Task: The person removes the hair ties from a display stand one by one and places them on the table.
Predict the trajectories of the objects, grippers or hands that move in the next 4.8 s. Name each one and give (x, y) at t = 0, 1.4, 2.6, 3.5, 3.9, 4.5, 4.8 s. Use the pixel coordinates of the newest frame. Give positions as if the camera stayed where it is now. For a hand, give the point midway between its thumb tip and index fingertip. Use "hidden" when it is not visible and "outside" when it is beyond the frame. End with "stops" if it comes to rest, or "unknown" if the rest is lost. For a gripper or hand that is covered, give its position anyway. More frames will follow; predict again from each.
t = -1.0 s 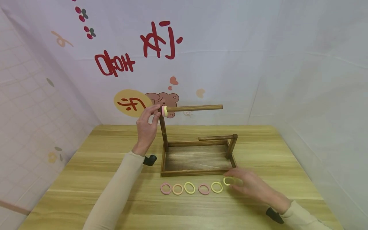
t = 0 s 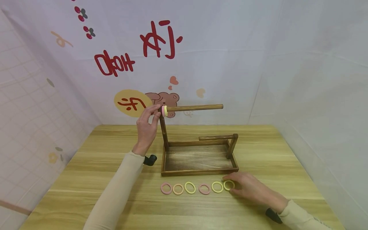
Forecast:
right hand: (228, 186) (219, 165) (186, 132) (170, 116) (166, 114) (164, 112) (164, 111)

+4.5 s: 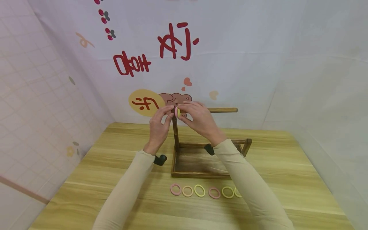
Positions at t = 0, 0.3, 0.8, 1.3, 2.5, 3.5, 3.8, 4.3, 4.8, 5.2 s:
yellow hair tie: (179, 112) (179, 112) (179, 112) (179, 112) (180, 111) (183, 111) (184, 111) (187, 111) (189, 111) (190, 111)
right hand: (178, 112) (178, 112) (178, 112) (178, 112) (180, 111) (183, 111) (185, 112) (187, 111) (189, 111) (191, 110)

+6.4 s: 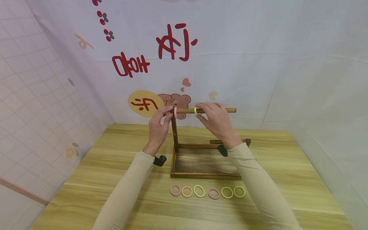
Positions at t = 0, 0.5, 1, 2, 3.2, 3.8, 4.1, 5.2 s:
yellow hair tie: (195, 111) (198, 110) (200, 111) (203, 111) (210, 111) (212, 111) (213, 111) (219, 111)
right hand: (196, 111) (198, 111) (201, 111) (204, 111) (211, 111) (214, 111) (214, 111) (221, 111)

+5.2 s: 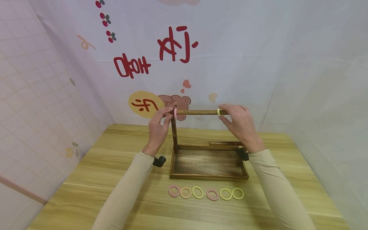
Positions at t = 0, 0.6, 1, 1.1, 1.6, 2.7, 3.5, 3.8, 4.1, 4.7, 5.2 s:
yellow hair tie: (219, 112) (222, 112) (224, 112) (225, 112) (227, 112) (232, 112) (239, 116) (241, 122) (243, 129) (246, 143) (246, 153)
right hand: (220, 112) (224, 112) (226, 112) (227, 112) (229, 112) (234, 112) (240, 118) (241, 123) (243, 130) (246, 144) (245, 154)

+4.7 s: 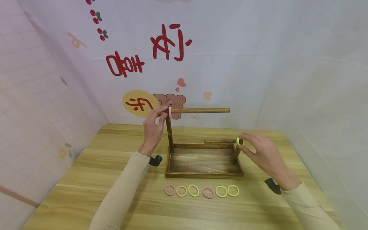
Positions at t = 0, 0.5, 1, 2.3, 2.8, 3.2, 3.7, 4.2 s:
yellow hair tie: (240, 141) (240, 151) (243, 159) (245, 180) (245, 185) (245, 187) stops
right hand: (240, 142) (240, 152) (243, 160) (243, 182) (244, 186) (244, 189) stops

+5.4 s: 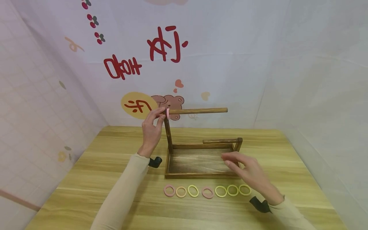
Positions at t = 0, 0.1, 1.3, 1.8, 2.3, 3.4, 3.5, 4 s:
right hand: (225, 160) (221, 157) (192, 129) (179, 122) (171, 118) (167, 115) stops

